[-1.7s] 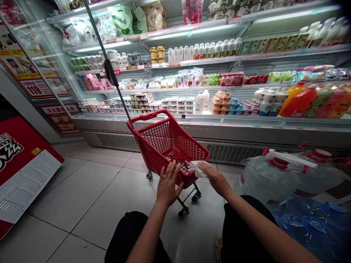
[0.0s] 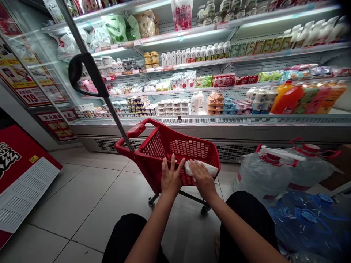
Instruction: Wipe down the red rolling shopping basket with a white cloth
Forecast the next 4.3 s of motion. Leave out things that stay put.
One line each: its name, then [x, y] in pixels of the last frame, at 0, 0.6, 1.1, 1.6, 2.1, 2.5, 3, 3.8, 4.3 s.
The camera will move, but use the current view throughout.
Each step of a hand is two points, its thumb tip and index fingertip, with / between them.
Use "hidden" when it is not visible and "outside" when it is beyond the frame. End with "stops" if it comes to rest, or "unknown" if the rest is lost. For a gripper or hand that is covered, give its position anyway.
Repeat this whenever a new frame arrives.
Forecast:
white cloth: [200, 169] [211, 170] [194, 165] [190, 165] [202, 163] [178, 164] [174, 163] [163, 163] [182, 164]
left hand: [179, 176]/[184, 158] [172, 177]/[177, 158] [171, 176]/[173, 157] [177, 175]/[176, 157] [162, 175]/[167, 157] [162, 173]/[162, 156] [154, 170]/[155, 155] [150, 168]/[149, 154] [156, 170]/[158, 155]
right hand: [200, 176]/[190, 161] [203, 172]/[200, 161] [188, 170]/[184, 159] [183, 167]/[179, 157] [195, 165]/[191, 156] [170, 167]/[166, 157] [165, 165]/[161, 157] [152, 166]/[147, 159] [172, 167]/[168, 157]

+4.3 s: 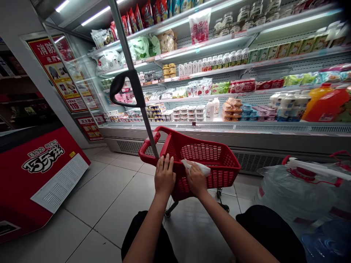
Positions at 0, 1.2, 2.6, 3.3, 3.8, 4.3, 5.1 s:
red rolling shopping basket: [190, 161] [189, 160] [185, 157] [181, 157] [178, 158] [177, 156] [179, 155]
white cloth: [196, 168] [216, 171] [222, 180] [206, 190] [206, 184] [196, 191] [194, 181]
left hand: [171, 171]/[173, 157] [166, 172]/[174, 156] [180, 176]/[182, 159] [185, 179]/[184, 161] [175, 179]/[178, 165] [177, 171]/[177, 161] [176, 170]/[175, 160]
right hand: [186, 169]/[183, 160] [207, 174]/[202, 163] [227, 185]/[214, 177] [209, 193]/[199, 180] [212, 186]/[202, 179] [203, 194]/[190, 185] [203, 185]/[191, 175]

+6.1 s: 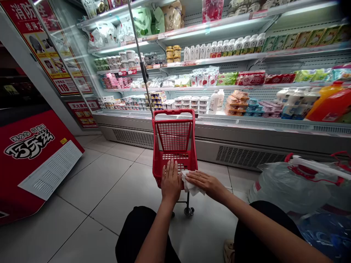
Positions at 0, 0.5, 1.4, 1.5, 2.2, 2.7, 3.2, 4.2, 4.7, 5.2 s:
white cloth: [191, 183] [194, 159] [190, 162] [188, 171] [186, 172] [189, 161] [193, 152] [185, 160] [195, 149] [195, 145]
left hand: [178, 173]/[176, 161] [179, 174]/[178, 162] [170, 171]/[170, 158] [166, 171]/[165, 158] [177, 172]/[171, 158] [182, 177]/[175, 160] [180, 177]/[179, 162] [177, 177]/[181, 165] [182, 178]/[186, 165] [182, 180]/[185, 167]
right hand: [198, 183]/[187, 178] [199, 160]/[189, 156] [193, 163]/[185, 161] [191, 172]/[182, 168] [190, 172]/[181, 165] [195, 164]/[185, 158] [198, 154]/[188, 150] [193, 163]/[182, 157] [201, 149]/[192, 145] [202, 148]/[193, 142]

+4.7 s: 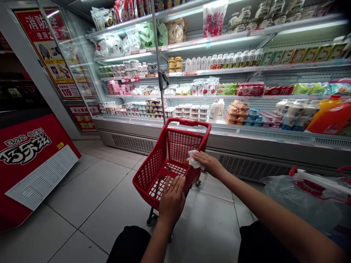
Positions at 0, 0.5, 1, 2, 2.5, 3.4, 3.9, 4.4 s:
red rolling shopping basket: [173, 162] [172, 163] [169, 166] [169, 167] [170, 168] [170, 170] [168, 171] [168, 168]
white cloth: [195, 159] [196, 155] [190, 164] [190, 165] [195, 161] [193, 159] [202, 143] [188, 165]
left hand: [181, 192]/[186, 178] [182, 194]/[185, 179] [191, 192]/[189, 173] [189, 191]/[189, 172] [189, 192]/[190, 172] [197, 197]/[194, 175] [191, 199]/[193, 179] [180, 193]/[182, 174]
right hand: [202, 160]/[192, 155] [203, 158]/[194, 152] [199, 166]/[189, 161] [196, 172]/[192, 159] [193, 169]/[199, 159] [193, 165]/[196, 155] [205, 147]/[202, 140] [193, 169]/[185, 164]

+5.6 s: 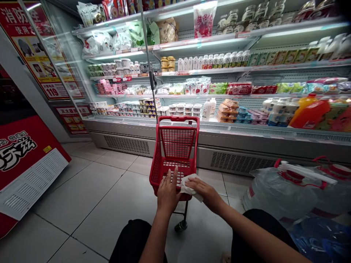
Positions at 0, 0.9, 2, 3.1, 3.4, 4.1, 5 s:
red rolling shopping basket: [174, 155] [181, 155] stops
white cloth: [191, 186] [192, 187] [195, 189] [197, 197] [197, 200] [193, 197] [203, 180]
left hand: [179, 189]/[177, 168] [177, 187]/[173, 168] [182, 187]/[180, 170] [189, 180]/[191, 179] [192, 186]/[195, 181] [186, 185]/[190, 183] [191, 184]/[184, 178]
right hand: [193, 190]/[185, 183] [196, 191]/[185, 182] [201, 194]/[190, 183] [201, 183]/[190, 184] [197, 198]/[189, 197] [206, 186]/[195, 181] [208, 179]/[198, 182]

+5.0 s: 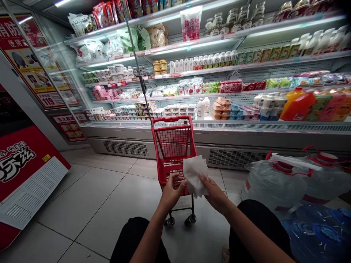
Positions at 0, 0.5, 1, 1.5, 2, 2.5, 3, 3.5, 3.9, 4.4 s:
white cloth: [196, 175] [195, 186] [205, 163] [184, 182] [197, 178] [204, 179] [187, 184] [198, 181] [191, 186] [210, 178]
left hand: [185, 180]/[179, 175] [189, 188]/[189, 186] [175, 187]/[174, 176] [167, 185]/[169, 170] [176, 184]/[179, 177] [177, 184]/[179, 177] [171, 183]/[175, 169] [173, 184]/[177, 173] [173, 184]/[176, 176] [186, 189]/[186, 188]
right hand: [200, 174]/[192, 178] [199, 176]/[188, 179] [206, 169]/[201, 159] [185, 190]/[175, 177] [198, 186]/[190, 173] [212, 182]/[198, 174] [188, 191]/[176, 180] [201, 186]/[190, 174] [198, 186]/[185, 180] [218, 176]/[205, 170]

